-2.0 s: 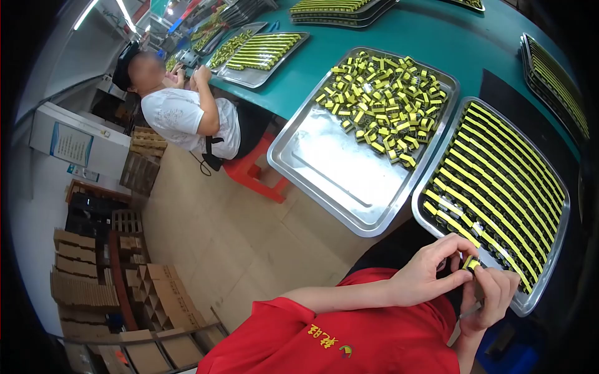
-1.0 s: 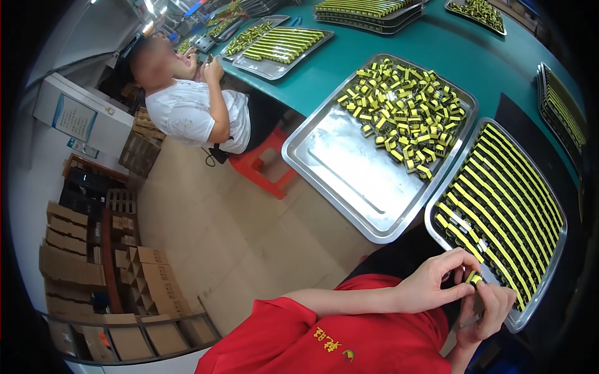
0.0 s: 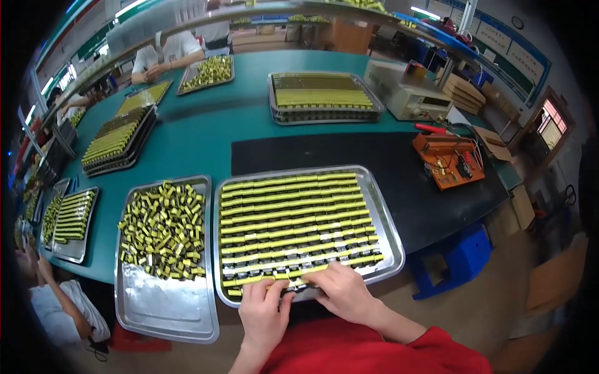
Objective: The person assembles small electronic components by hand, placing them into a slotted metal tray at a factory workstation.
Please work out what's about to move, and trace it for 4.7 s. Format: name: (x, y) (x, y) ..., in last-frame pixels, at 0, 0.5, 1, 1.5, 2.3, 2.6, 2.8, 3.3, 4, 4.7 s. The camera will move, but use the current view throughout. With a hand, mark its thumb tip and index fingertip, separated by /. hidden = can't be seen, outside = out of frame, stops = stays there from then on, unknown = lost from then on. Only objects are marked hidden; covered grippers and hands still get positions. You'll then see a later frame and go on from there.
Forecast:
small yellow-taped black transformer: hidden hidden hidden hidden (179, 230) (168, 238) (170, 240) (172, 239) (184, 244) (197, 245)
dark flat square plate: (258, 307) (264, 300) (234, 304) (214, 305) (166, 256) (163, 263) (161, 266) (165, 263) (173, 266) (202, 269)
red-handled flat-nose pliers: (301, 287) (311, 234) (255, 24) outside (203, 219) (200, 252) (199, 235) (206, 217) (216, 226) (240, 214)
left hand: (288, 296)/(285, 286) (278, 290)/(270, 272) (247, 297)/(238, 279) (231, 301)/(223, 280) (175, 239)/(175, 227) (164, 246)/(168, 233) (175, 249)/(164, 234) (174, 247)/(165, 231) (193, 257)/(165, 229) (194, 256)/(188, 225)
right hand: (321, 292)/(310, 280) (311, 236)/(305, 229) (263, 35)/(260, 23) (248, 7)/(261, 6) (206, 235)/(160, 188) (191, 236)/(166, 233) (187, 240)/(163, 228) (186, 237)/(175, 223) (198, 249)/(189, 232) (211, 244)/(200, 216)

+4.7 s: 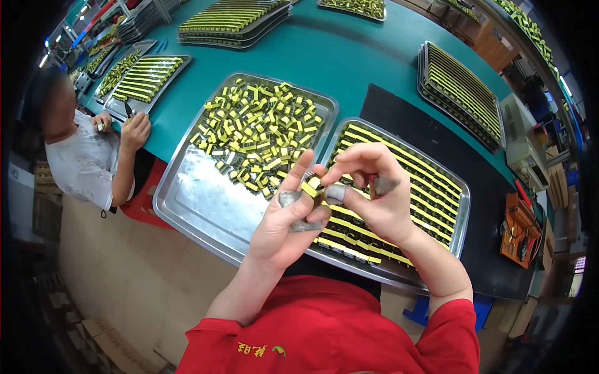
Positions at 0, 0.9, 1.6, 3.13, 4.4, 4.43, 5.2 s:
small yellow-taped black transformer: (313, 186) (324, 193) hidden hidden outside stops
red-handled flat-nose pliers: (383, 185) (349, 187) (323, 193) hidden (563, 96) (562, 94) (578, 146)
left hand: (305, 198)/(306, 154) (275, 181)/(307, 180) (285, 167)/(313, 174) (217, 227)/(203, 207) (208, 191)/(203, 175) (208, 191)/(203, 175) (215, 159)/(211, 141)
right hand: (330, 193)/(339, 161) (333, 195)/(325, 168) (326, 204)/(322, 184) outside (561, 96)/(564, 98) (560, 97)/(563, 99) (577, 132)/(574, 123)

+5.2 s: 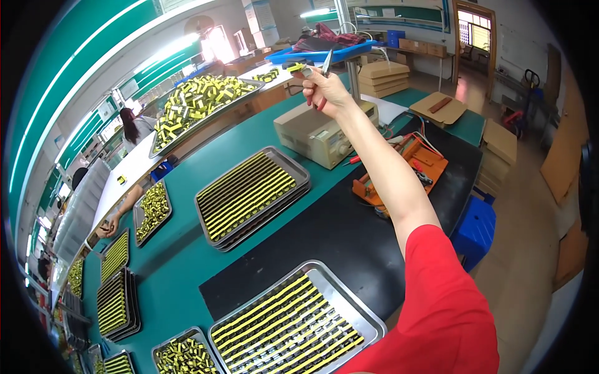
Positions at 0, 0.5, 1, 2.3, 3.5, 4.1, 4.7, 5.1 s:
red-handled flat-nose pliers: (326, 68) (288, 63) (265, 68) hidden hidden hidden hidden (389, 194)
right hand: (307, 67)/(300, 66) (283, 70)/(284, 68) (269, 74)/(271, 68) (268, 77)/(277, 68) (371, 206)/(366, 203) (369, 208)/(362, 206) (375, 207)/(369, 203) (376, 205)/(369, 201)

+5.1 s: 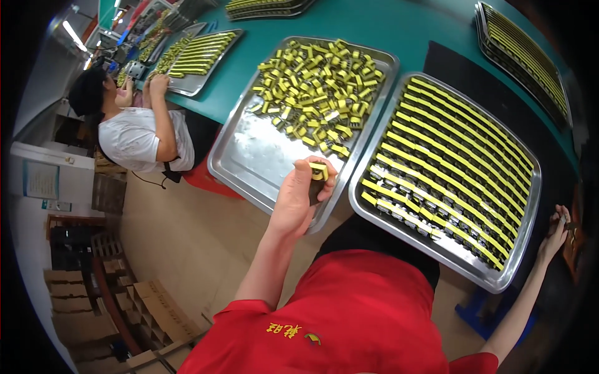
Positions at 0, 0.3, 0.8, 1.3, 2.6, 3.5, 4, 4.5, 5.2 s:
small yellow-taped black transformer: (318, 171) (322, 169) (337, 162) (339, 164) (334, 185) (348, 189) (435, 211) (423, 239) (400, 240)
dark flat square plate: (314, 190) (317, 192) (320, 191) (320, 192) (327, 214) (328, 208) (406, 216) (387, 243) (368, 244)
red-handled flat-nose pliers: (570, 227) hidden hidden hidden hidden hidden (527, 279) (457, 260) (421, 253)
left hand: (298, 157)/(331, 171) (298, 151)/(333, 159) (332, 166)/(345, 148) (333, 171)/(343, 151) (320, 181)/(344, 163) (346, 195)/(352, 166) (434, 227)/(444, 198) (416, 253)/(423, 229) (396, 248)/(400, 227)
right hand: (562, 215)/(562, 205) (561, 214)/(559, 203) (561, 214)/(559, 203) (561, 213)/(558, 202) (560, 215)/(557, 204) (564, 221)/(563, 210) (513, 265)/(511, 253) (462, 264)/(463, 249) (441, 257)/(440, 227)

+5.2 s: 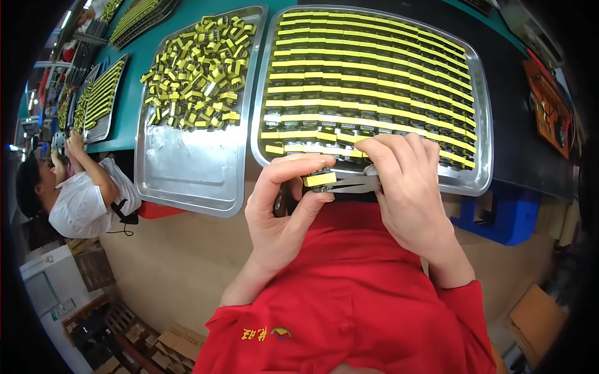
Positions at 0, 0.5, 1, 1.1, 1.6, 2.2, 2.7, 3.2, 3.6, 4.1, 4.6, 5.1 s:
small yellow-taped black transformer: (320, 180) (319, 179) (321, 180) (323, 180) (338, 197) (327, 194) (321, 201) (320, 202) (318, 201) (312, 192) (334, 203) (357, 208)
dark flat square plate: (285, 199) (286, 199) (286, 187) (287, 187) (277, 192) (301, 194) (308, 199) (301, 202) (301, 199) (299, 191) (300, 203) (302, 218)
red-handled flat-nose pliers: (360, 183) (359, 184) (392, 179) (388, 168) (406, 171) (383, 195) (345, 232) (345, 223) (346, 211) (344, 190) (353, 227) (396, 179)
left hand: (322, 190)/(311, 165) (318, 188)/(311, 164) (328, 195)/(318, 157) (329, 196)/(318, 157) (205, 159)/(281, 114) (226, 157)/(315, 109) (227, 199)/(316, 117) (216, 198)/(301, 115) (212, 183)/(310, 117) (233, 157)/(305, 121) (323, 166)/(348, 147) (356, 224)/(365, 188)
right hand: (390, 178)/(366, 146) (387, 181)/(372, 164) (375, 188)/(359, 165) (359, 191)/(333, 169) (341, 217)/(338, 179) (343, 205)/(336, 182) (340, 203)/(326, 188) (336, 205)/(328, 189) (339, 206)/(325, 189) (333, 202)/(321, 183) (344, 208)/(342, 191) (385, 207)/(358, 187)

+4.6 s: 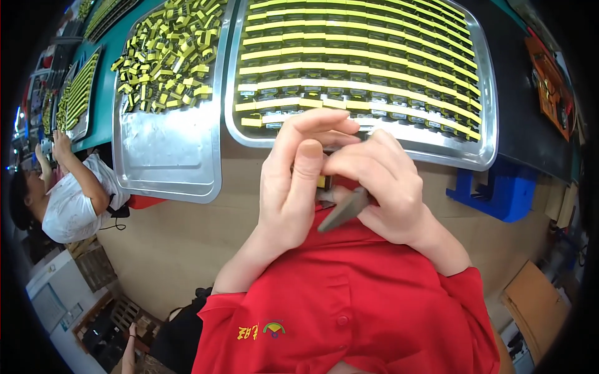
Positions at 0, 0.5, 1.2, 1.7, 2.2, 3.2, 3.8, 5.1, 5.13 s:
small yellow-taped black transformer: (323, 181) (351, 187) (343, 187) (320, 188) (324, 186) (308, 181) (309, 178) (358, 179) (365, 183)
dark flat square plate: (284, 184) (286, 201) (288, 201) (287, 178) (296, 185) (295, 174) (299, 165) (241, 153) (248, 158)
red-handled flat-nose pliers: (347, 208) (396, 151) (378, 150) (388, 170) (370, 213) (322, 193) (328, 218) (410, 221) (429, 207)
left hand: (307, 139)/(337, 114) (351, 205)/(359, 162) (347, 212)/(349, 165) (214, 129)/(295, 86) (199, 159)/(317, 90) (222, 167)/(304, 93) (223, 145)/(301, 92) (248, 150)/(279, 125) (261, 155)/(287, 123)
right hand: (335, 185)/(332, 166) (384, 185)/(351, 162) (365, 191)/(342, 166) (341, 203)/(331, 176) (340, 192)/(333, 173) (330, 190)/(322, 167) (323, 184)/(322, 164) (362, 187)/(372, 169) (363, 192)/(369, 166)

